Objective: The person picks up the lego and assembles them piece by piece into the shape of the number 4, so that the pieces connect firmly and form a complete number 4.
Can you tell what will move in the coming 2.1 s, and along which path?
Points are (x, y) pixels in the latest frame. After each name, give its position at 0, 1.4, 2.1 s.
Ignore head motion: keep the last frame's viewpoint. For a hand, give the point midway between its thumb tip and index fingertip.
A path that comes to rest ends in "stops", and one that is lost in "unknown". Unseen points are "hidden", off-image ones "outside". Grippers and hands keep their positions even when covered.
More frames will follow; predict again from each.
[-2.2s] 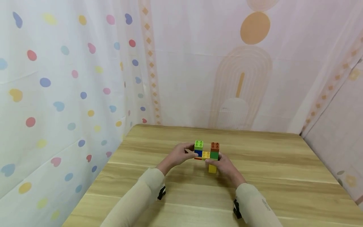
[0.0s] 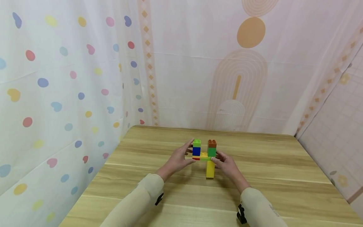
right hand: (204, 152) (203, 158) (202, 160)

